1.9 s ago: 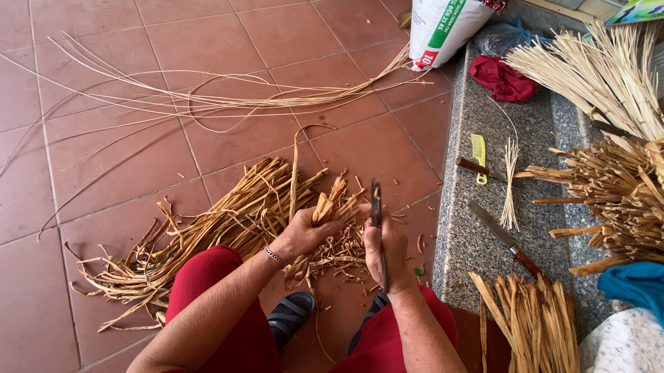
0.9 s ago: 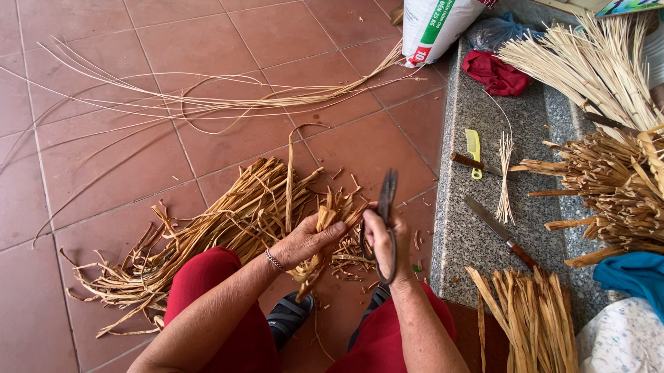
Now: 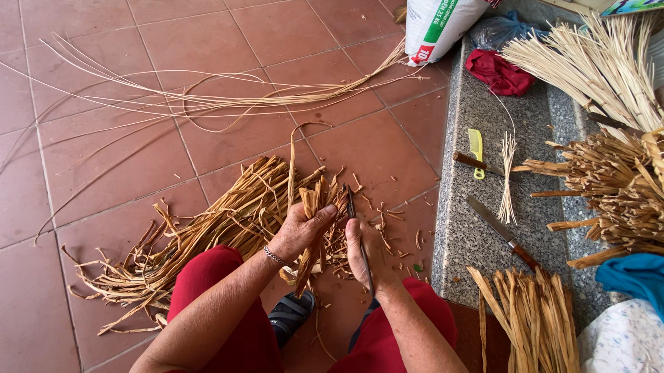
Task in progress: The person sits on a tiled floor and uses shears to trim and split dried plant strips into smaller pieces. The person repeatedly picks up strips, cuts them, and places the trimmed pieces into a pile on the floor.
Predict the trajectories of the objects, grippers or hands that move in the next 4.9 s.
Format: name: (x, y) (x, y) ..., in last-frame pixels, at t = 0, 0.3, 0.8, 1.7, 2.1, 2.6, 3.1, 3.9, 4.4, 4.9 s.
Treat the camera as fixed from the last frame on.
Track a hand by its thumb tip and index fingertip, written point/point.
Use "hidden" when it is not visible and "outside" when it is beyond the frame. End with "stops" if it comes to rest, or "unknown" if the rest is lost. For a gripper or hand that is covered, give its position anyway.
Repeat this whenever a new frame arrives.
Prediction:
metal shears: (357, 230) (378, 217) (378, 220) (354, 231) (351, 230) (348, 236) (350, 234) (359, 234) (410, 218) (431, 227)
bundle of dried plant strips: (313, 223) (315, 224) (327, 226) (312, 221) (311, 219) (311, 220) (312, 220) (319, 218) (328, 234) (145, 169)
left hand: (331, 209)/(331, 220) (331, 208)/(333, 215) (346, 237)/(338, 189) (332, 209)/(337, 210) (331, 206)/(336, 208) (331, 205)/(334, 212) (334, 210)/(339, 213) (339, 210)/(343, 215) (344, 231)/(349, 216) (148, 125)/(132, 118)
right hand: (355, 221)/(349, 237) (379, 207)/(361, 221) (357, 214)/(357, 224) (348, 220)/(344, 230) (346, 224)/(344, 217) (343, 225)/(341, 228) (346, 222)/(342, 231) (360, 226)/(350, 232) (431, 204)/(394, 215) (453, 214)/(415, 218)

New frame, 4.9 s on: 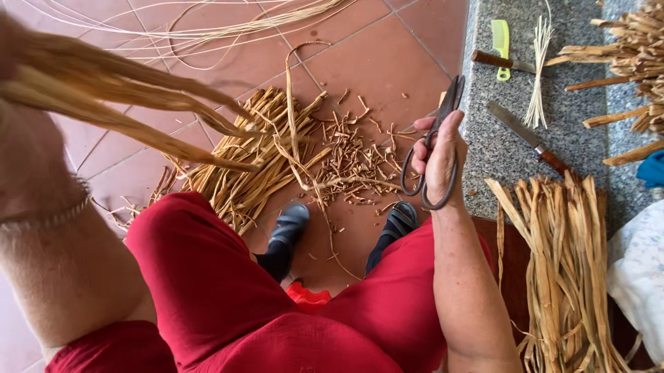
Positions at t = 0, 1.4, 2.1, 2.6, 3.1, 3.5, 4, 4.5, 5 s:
metal shears: (438, 135) (487, 220) (396, 188) (425, 167) (441, 184) (458, 208) (436, 211) (428, 171) (392, 180)
bundle of dried plant strips: (104, 93) (338, 179) (342, 164) (315, 161) (212, 130) (259, 186) (296, 176) (333, 188) (326, 165)
left hand: (88, 39)/(69, 33) (394, 173)/(391, 171) (376, 163)/(372, 167) (333, 145)/(337, 147) (279, 122)/(261, 113) (316, 159)/(304, 143) (346, 159)/(340, 148) (373, 190)/(368, 180) (358, 156)/(359, 151)
right hand: (461, 115)/(420, 128) (496, 207)/(460, 211) (389, 180)/(392, 190) (430, 158)/(403, 169) (441, 175)/(421, 177) (454, 203)/(441, 202) (419, 195)/(417, 192) (391, 174)/(405, 157) (378, 175)/(380, 175)

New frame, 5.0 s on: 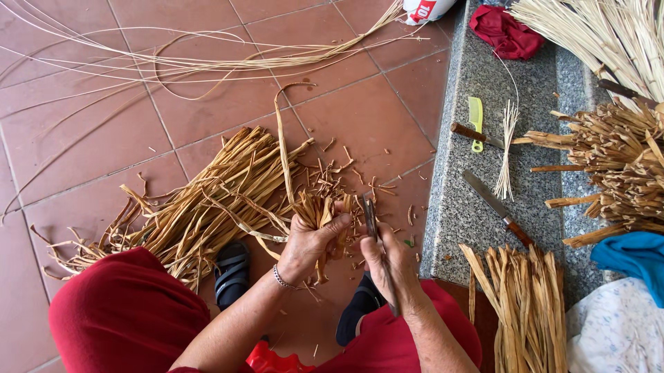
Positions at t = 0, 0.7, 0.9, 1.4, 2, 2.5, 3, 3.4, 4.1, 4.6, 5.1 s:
metal shears: (377, 243) (370, 251) (385, 238) (417, 267) (461, 316) (404, 257) (387, 255) (383, 251) (373, 250) (379, 238) (383, 217)
bundle of dried plant strips: (311, 223) (316, 227) (295, 221) (216, 157) (238, 192) (318, 210) (330, 226) (333, 221) (329, 220) (331, 230) (337, 224)
left hand: (345, 217)/(346, 212) (349, 228)/(348, 231) (325, 207)/(329, 215) (279, 164)/(275, 155) (293, 202)/(296, 200) (361, 209)/(361, 210) (368, 224)/(370, 219) (362, 215)/(361, 212) (354, 213)/(352, 211) (357, 228)/(358, 225) (356, 233)/(356, 210)
right hand: (364, 240)/(363, 236) (367, 244)/(363, 244) (387, 229)/(368, 238) (424, 259)/(395, 260) (457, 318)/(428, 305) (398, 247)/(389, 243) (381, 243)/(380, 252) (379, 244)/(373, 242) (370, 240)/(367, 250) (383, 231)/(366, 246) (362, 216)/(363, 208)

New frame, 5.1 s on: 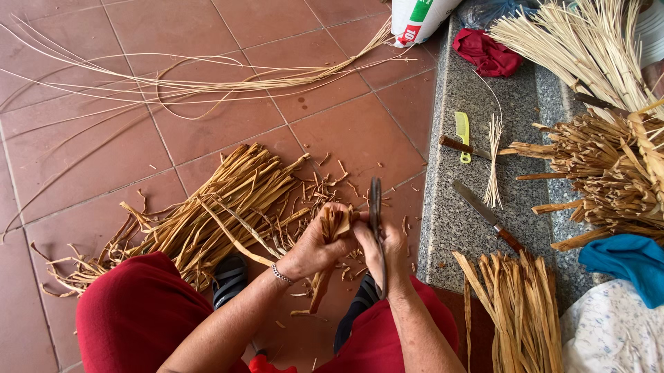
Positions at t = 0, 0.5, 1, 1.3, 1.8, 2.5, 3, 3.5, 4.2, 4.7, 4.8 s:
metal shears: (377, 226) (341, 233) (356, 226) (372, 210) (334, 174) (368, 147) (324, 265) (307, 314) (312, 243) (317, 226) (315, 229)
bundle of dried plant strips: (332, 233) (316, 216) (321, 221) (308, 204) (301, 179) (326, 176) (261, 223) (241, 213) (231, 167) (248, 186) (247, 186)
left hand: (351, 242)/(351, 220) (331, 228)/(327, 208) (335, 232)/(335, 216) (329, 198)/(328, 189) (321, 159)/(324, 170) (279, 194)/(320, 211) (234, 169)/(234, 169) (207, 147)/(210, 150) (249, 161)/(248, 168) (267, 189)/(265, 196) (267, 188)/(262, 196)
right hand: (357, 224)/(358, 218) (339, 233)/(336, 205) (347, 228)/(351, 198) (351, 210)/(358, 197) (321, 193)/(323, 169) (329, 156)/(334, 141) (312, 275)/(305, 262) (313, 313)/(307, 306) (308, 242)/(293, 235) (307, 220)/(298, 206) (302, 223)/(300, 210)

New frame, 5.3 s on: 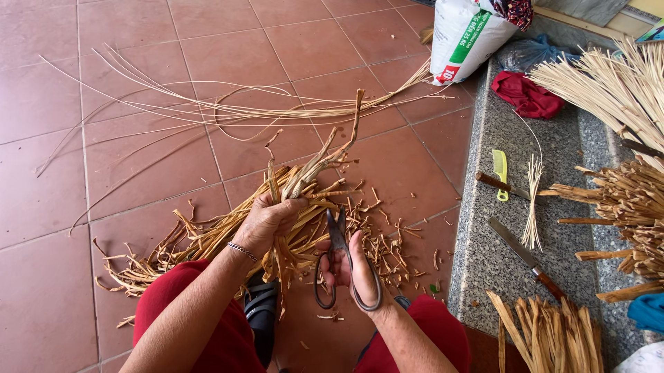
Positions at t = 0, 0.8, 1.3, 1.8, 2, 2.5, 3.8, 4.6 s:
metal shears: (340, 249) (349, 252) (385, 238) (394, 234) (381, 237) (362, 234) (375, 237) (388, 234)
bundle of dried plant strips: (288, 199) (300, 211) (300, 212) (300, 211) (290, 209) (288, 223) (306, 253) (323, 255)
left hand: (302, 202)/(291, 211) (314, 220)/(319, 217) (314, 223)/(317, 222) (314, 214)/(316, 222) (302, 204)/(313, 212) (301, 221)/(298, 238) (306, 252)/(284, 267) (307, 257)/(308, 263)
right hand: (365, 233)/(320, 248) (341, 245)/(336, 239) (375, 232)/(377, 213) (395, 229)/(375, 230) (393, 229)/(362, 234) (378, 228)/(342, 234) (376, 229)/(359, 231) (396, 219)/(369, 233)

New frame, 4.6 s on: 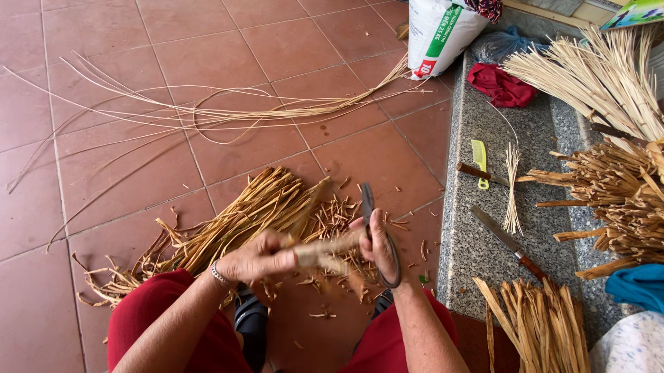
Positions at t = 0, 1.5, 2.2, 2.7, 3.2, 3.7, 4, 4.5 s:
metal shears: (373, 228) (633, 309) outside outside outside (425, 280) (411, 274) (408, 267)
bundle of dried plant strips: (311, 254) (571, 253) outside (534, 332) stops
left hand: (294, 256)/(296, 263) (301, 188)/(298, 167) (325, 213)/(326, 193) (330, 212)/(326, 189) (292, 196)/(290, 189) (272, 258)/(266, 252) (278, 284)/(263, 262) (274, 267)/(273, 263)
right hand: (380, 213)/(355, 229) outside outside outside outside (419, 272)/(406, 260) (398, 267)/(390, 257) (394, 262)/(387, 253)

